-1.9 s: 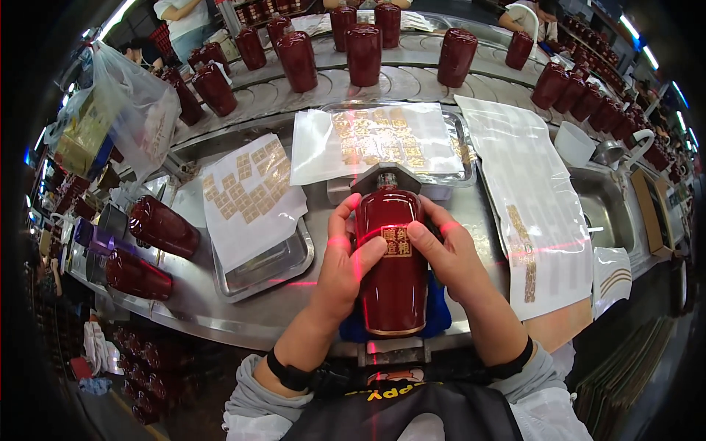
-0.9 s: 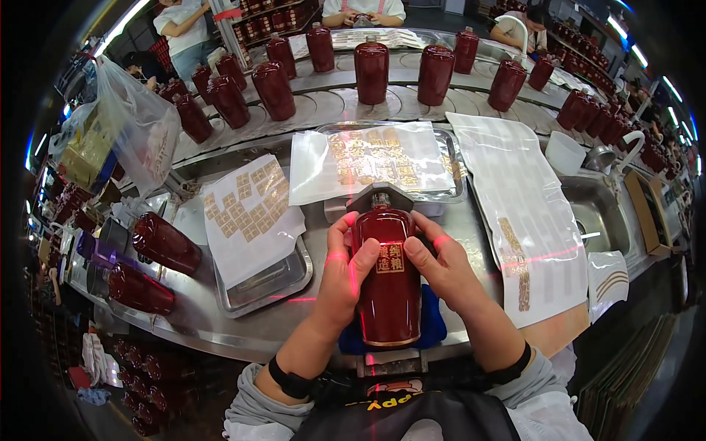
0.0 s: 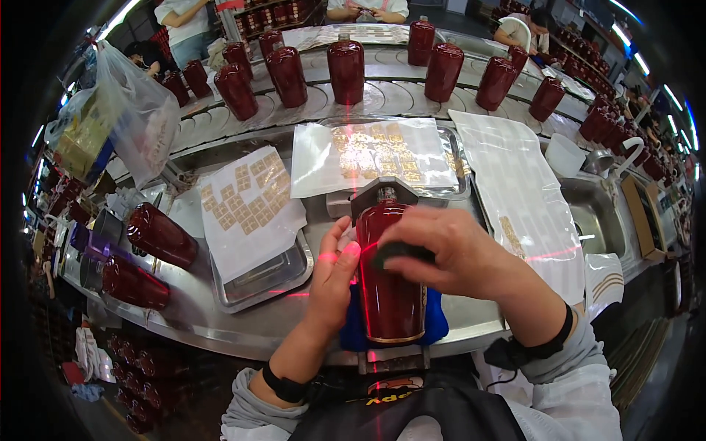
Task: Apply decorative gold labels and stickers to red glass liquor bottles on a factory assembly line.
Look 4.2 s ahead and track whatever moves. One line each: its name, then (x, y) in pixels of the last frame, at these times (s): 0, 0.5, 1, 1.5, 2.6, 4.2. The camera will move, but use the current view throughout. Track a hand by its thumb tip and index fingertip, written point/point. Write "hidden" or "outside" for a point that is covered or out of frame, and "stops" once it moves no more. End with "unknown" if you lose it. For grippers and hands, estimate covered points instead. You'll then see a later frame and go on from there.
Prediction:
red glass bottle: (390, 273) (394, 270) (394, 270) (386, 271) (373, 277) (390, 270)
square gold label: (398, 254) (399, 253) (399, 253) (399, 253) (387, 282) (389, 255)
green squeegee with black grip: (399, 257) (439, 254) (457, 243) (424, 246) hidden hidden
left hand: (354, 243)/(354, 219) (381, 284)/(376, 239) (403, 284)/(407, 238) (349, 196)/(369, 201) (343, 192)/(363, 194) (372, 237)/(369, 196)
right hand: (393, 265)/(392, 248) (440, 241)/(440, 229) (452, 239)/(456, 230) (416, 268)/(420, 251) (404, 309)/(377, 282) (414, 333)/(421, 278)

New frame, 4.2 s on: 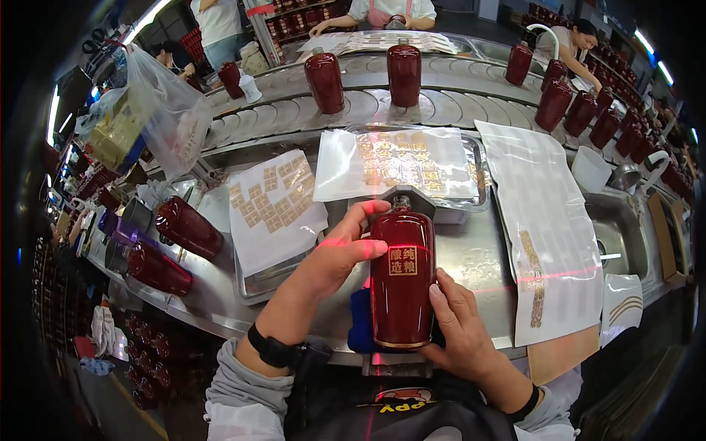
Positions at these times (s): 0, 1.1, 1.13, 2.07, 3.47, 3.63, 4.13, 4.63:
left hand: (385, 243)/(387, 203) (388, 248)/(396, 211) (389, 248)/(396, 211) (388, 242)/(395, 209) (393, 266)/(398, 216) (394, 273)/(391, 213) (388, 255)/(378, 247) (377, 262)/(373, 258)

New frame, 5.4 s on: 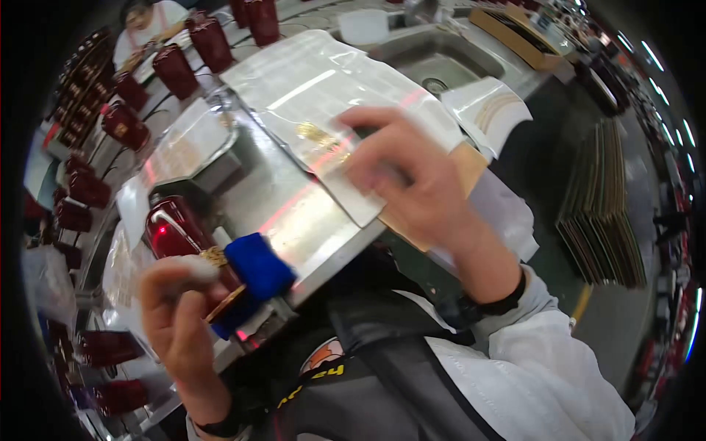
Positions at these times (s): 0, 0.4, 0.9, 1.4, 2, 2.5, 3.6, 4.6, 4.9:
square gold label: (472, 180) (525, 173) hidden hidden hidden hidden hidden hidden hidden
green squeegee with black grip: (386, 171) hidden hidden hidden (401, 59) (224, 170) hidden (219, 193) (221, 193)
square gold label: hidden hidden hidden (120, 278) (109, 261) (192, 204) (203, 227) stops
left hand: (191, 293)/(185, 268) (117, 297)/(116, 279) (121, 297)/(124, 294) (120, 286)/(121, 287) (104, 262)/(104, 265) (177, 203)/(181, 206) (177, 231)/(169, 212) (190, 227)/(171, 206) (187, 233)/(172, 209)
right hand: (358, 185)/(359, 177) (527, 172)/(527, 176) (548, 142)/(546, 132) (482, 56)/(470, 42) (409, 50)/(387, 37) (203, 195)/(201, 183) (199, 216)/(201, 204) (202, 216)/(210, 196) (208, 216)/(213, 199)

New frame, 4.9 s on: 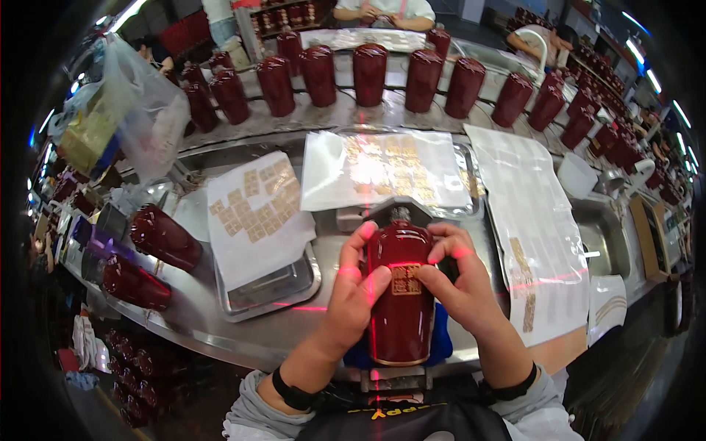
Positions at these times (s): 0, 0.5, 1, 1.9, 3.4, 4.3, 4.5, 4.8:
green squeegee with black grip: (447, 268) hidden hidden hidden (446, 283) (434, 248) (436, 260) (398, 284)
left hand: (388, 272)/(374, 226) (393, 272)/(376, 227) (409, 264)/(380, 217) (407, 264)/(377, 218) (388, 274)/(371, 226) (394, 275)/(375, 225) (381, 272)/(373, 226) (364, 264)/(366, 225)
right hand: (419, 275)/(431, 262) (440, 278)/(438, 262) (443, 264)/(442, 251) (434, 272)/(438, 259) (416, 288)/(434, 270) (433, 262)/(436, 239) (427, 276)/(424, 254) (414, 299)/(413, 287)

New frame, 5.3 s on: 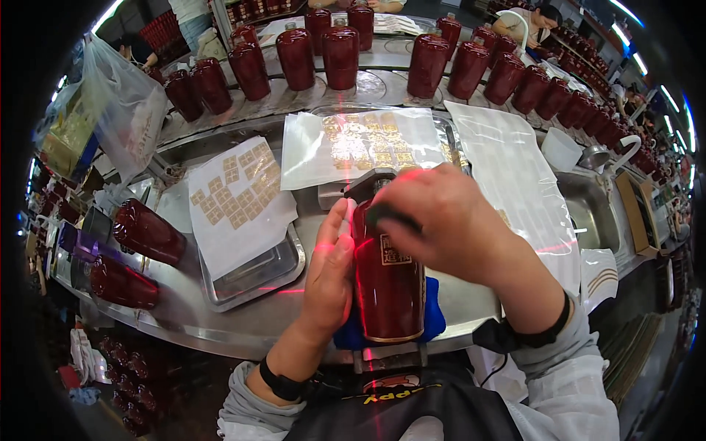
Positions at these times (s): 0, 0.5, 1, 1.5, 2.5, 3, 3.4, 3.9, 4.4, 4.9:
red glass bottle: (389, 271) (387, 268) (392, 267) (387, 267) outside outside outside hidden hidden hidden
green squeegee with black grip: (390, 218) (418, 293) (448, 197) hidden hidden hidden hidden (644, 236) (529, 266) hidden
square gold label: (395, 249) (395, 249) (395, 249) (392, 256) outside hidden hidden hidden hidden hidden
red glass bottle: (340, 56) (340, 56) (340, 56) (340, 56) hidden hidden hidden (632, 310) (522, 286) (521, 268)
left hand: (346, 236)/(347, 201) (351, 240)/(350, 202) (380, 273)/(384, 233) (373, 194)/(382, 206) outside outside outside outside/(178, 413) (517, 249)/(511, 243) (515, 325)/(506, 251)
right hand: (389, 252)/(393, 235) (435, 306)/(423, 292) (447, 191)/(453, 182) (483, 55)/(476, 50) unknown

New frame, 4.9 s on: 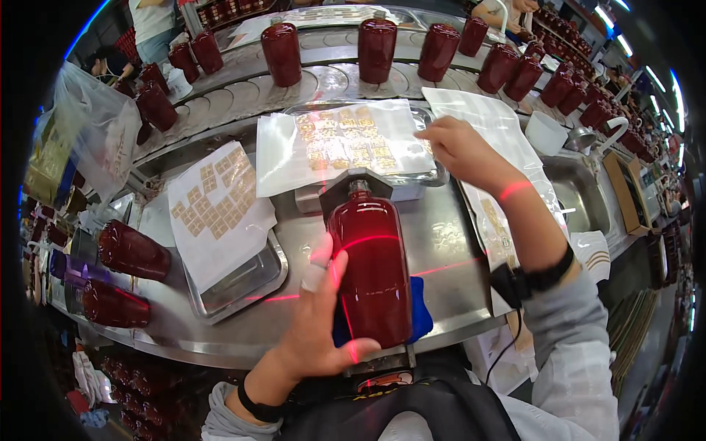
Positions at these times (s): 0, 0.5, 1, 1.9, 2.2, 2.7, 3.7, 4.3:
green squeegee with black grip: hidden hidden hidden (452, 101) (462, 105) (463, 106) (451, 116) (457, 104)
red glass bottle: (370, 270) (368, 271) (358, 261) stops
clear decal with large gold characters: hidden (376, 130) (389, 126) (399, 127) (399, 132) (394, 120) (387, 122) (409, 115)
left hand: (378, 341)/(341, 251) (370, 343)/(344, 264) (336, 320)/(307, 234) (378, 131)/(378, 121) (378, 122)/(372, 140) (350, 101)/(358, 119) (359, 125)/(367, 90) (354, 140)/(370, 116)
right hand: (435, 146)/(418, 135) (378, 109)/(380, 103) (394, 101)/(397, 97) (423, 102)/(428, 105) (435, 105)/(438, 109) (439, 100)/(438, 107) (423, 107)/(419, 115) (430, 100)/(430, 107)

